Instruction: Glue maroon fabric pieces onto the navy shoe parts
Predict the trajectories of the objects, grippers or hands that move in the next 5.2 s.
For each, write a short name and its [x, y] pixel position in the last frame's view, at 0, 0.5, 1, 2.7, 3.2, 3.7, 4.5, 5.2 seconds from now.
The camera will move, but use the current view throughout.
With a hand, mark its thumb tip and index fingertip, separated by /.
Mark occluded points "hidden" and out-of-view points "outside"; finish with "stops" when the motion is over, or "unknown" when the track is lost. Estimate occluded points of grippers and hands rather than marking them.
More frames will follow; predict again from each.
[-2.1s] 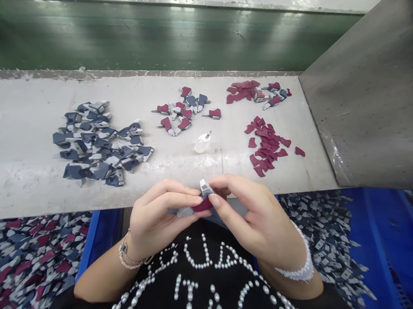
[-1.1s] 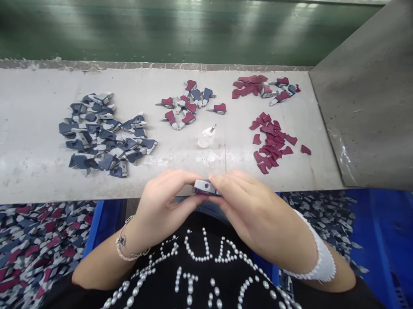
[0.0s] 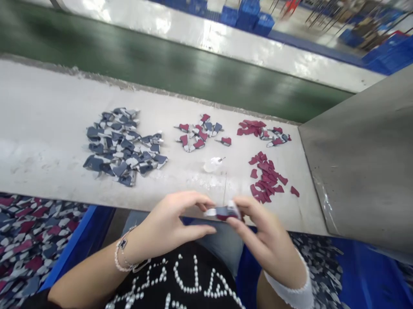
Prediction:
navy shoe part with maroon piece: [223, 212] [220, 147] stops
clear plastic glue bottle: [213, 165] [213, 165] [232, 175] [258, 204] [258, 204] [259, 205] [259, 225] [261, 235]
navy and grey shoe part: hidden hidden [171, 146] [190, 189] [193, 177] [194, 194] [210, 204] [210, 203]
left hand: [210, 223]/[214, 204] [160, 142]/[160, 132] [169, 141]/[177, 138] [196, 197]/[195, 187] [198, 183]/[196, 179] [208, 212]/[199, 178] [219, 218]/[217, 194] [212, 216]/[216, 192]
right hand: [235, 213]/[231, 207] [223, 157]/[225, 149] [232, 171]/[230, 159] [246, 211]/[236, 196] unknown

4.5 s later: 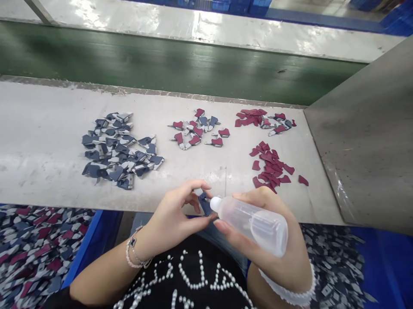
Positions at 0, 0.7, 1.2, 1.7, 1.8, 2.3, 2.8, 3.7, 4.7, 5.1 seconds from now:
clear plastic glue bottle: [252, 223] [255, 235] [257, 241] [258, 242] [261, 241] [262, 245] [261, 245] [307, 238] [224, 164] [224, 164]
navy and grey shoe part: [205, 203] [206, 201] [206, 202] [207, 202] [208, 202] [207, 200] [206, 200] [204, 209] [193, 190] [206, 193]
left hand: [215, 216]/[212, 192] [209, 215]/[211, 190] [208, 214]/[211, 190] [207, 213]/[212, 188] [207, 213]/[211, 189] [206, 212]/[211, 188] [206, 211]/[211, 187] [213, 231]/[210, 193] [199, 197]/[194, 187] [210, 199]/[207, 188]
right hand: [217, 219]/[229, 207] [217, 229]/[236, 223] [220, 236]/[241, 232] [221, 235]/[240, 230] [223, 232]/[242, 227] [221, 237]/[240, 232] [220, 238]/[240, 230] [245, 232]/[261, 206] [272, 187]/[274, 185] [257, 191]/[256, 186]

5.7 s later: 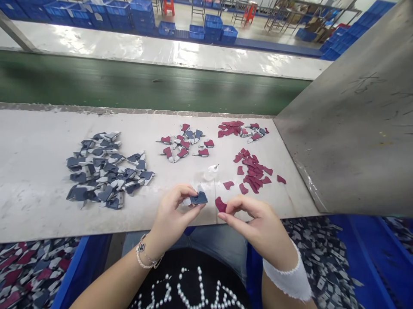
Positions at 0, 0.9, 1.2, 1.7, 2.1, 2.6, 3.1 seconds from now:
navy and grey shoe part: [198, 197] [198, 203] [199, 206] [203, 210] [206, 211] [202, 210] [201, 221]
maroon fabric piece: [221, 205] [202, 205] [202, 209] [202, 216] [202, 219] [199, 217] hidden
left hand: [201, 202]/[196, 196] [202, 208]/[199, 202] [205, 215]/[200, 207] [204, 224]/[200, 213] [203, 225]/[198, 217] [203, 221]/[201, 208] [208, 223]/[206, 218]
right hand: [222, 211]/[227, 218] [209, 202]/[211, 206] [207, 206]/[214, 208] [207, 208]/[204, 210] [209, 218]/[204, 213] [214, 217]/[197, 209] [217, 223]/[200, 215]

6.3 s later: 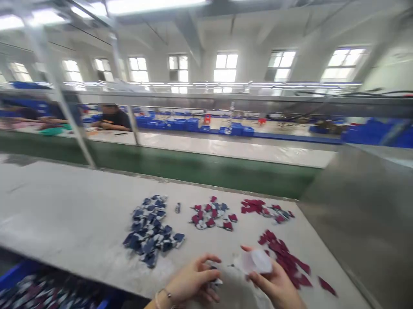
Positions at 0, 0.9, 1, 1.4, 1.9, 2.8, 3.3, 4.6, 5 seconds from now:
clear plastic glue bottle: hidden [245, 279] [248, 280] [247, 283] [247, 281] [246, 289] [249, 296] [253, 293] [253, 304]
left hand: [225, 267]/[223, 259] [223, 291]/[217, 261] [222, 291]/[217, 261] [221, 291]/[219, 260] [221, 289]/[218, 259] [220, 290]/[217, 259] [217, 288]/[216, 256] [222, 289]/[218, 256] [217, 287]/[216, 253]

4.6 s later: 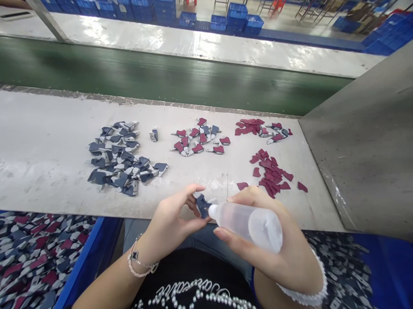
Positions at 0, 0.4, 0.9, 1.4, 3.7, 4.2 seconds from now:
clear plastic glue bottle: [248, 224] [245, 232] [245, 236] [248, 238] [200, 171] [200, 171]
navy and grey shoe part: [203, 205] [202, 204] [202, 203] [203, 205] hidden [187, 196]
right hand: [218, 225]/[231, 222] [216, 233]/[230, 228] [221, 240]/[236, 234] [221, 234]/[232, 234] [235, 159]/[238, 151] [223, 153]/[224, 147]

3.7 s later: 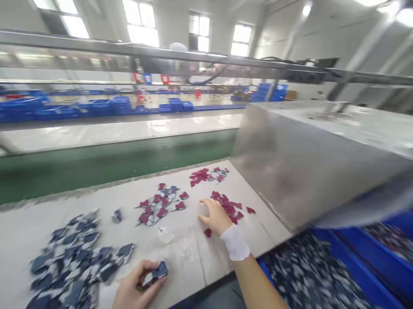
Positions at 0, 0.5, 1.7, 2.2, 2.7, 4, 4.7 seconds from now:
navy and grey shoe part: hidden [159, 273] [165, 272] [151, 302] outside [169, 285] [168, 276]
maroon fabric piece: hidden hidden [179, 268] hidden hidden [170, 293] [166, 287]
right hand: [194, 211]/[194, 202] [185, 209]/[185, 202] [180, 273]/[178, 275] unknown

